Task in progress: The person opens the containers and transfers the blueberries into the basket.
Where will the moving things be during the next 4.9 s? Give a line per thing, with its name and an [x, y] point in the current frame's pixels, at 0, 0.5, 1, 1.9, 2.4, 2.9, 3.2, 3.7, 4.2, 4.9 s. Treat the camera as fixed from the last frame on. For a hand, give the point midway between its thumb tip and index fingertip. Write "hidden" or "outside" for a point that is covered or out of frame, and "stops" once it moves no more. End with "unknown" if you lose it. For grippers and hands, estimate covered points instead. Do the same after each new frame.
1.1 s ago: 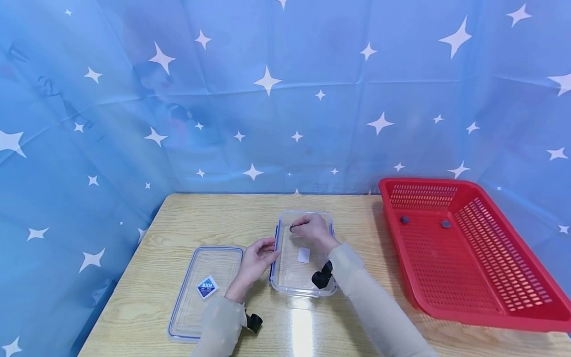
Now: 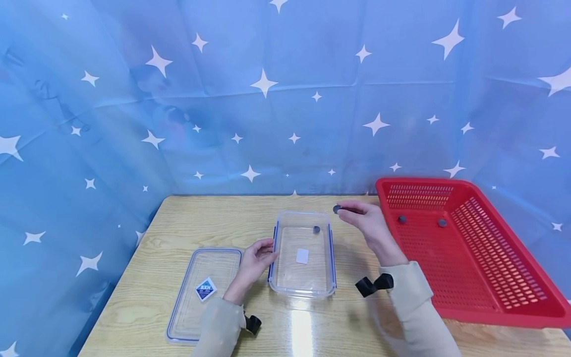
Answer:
blueberry: [337, 209] [385, 211] [428, 217] [402, 232] stops
right hand: [347, 208] [395, 209] [438, 218] [451, 218] [409, 202] [355, 205] [339, 212] [322, 223] [319, 227] [315, 229]

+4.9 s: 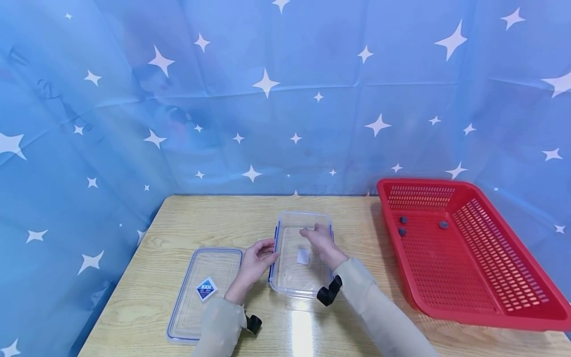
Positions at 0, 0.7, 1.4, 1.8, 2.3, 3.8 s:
blueberry: [307, 229] [297, 229] [286, 229] [283, 231] [283, 231] [388, 197]
right hand: [316, 229] [305, 228] [294, 229] [292, 231] [291, 233] [395, 196]

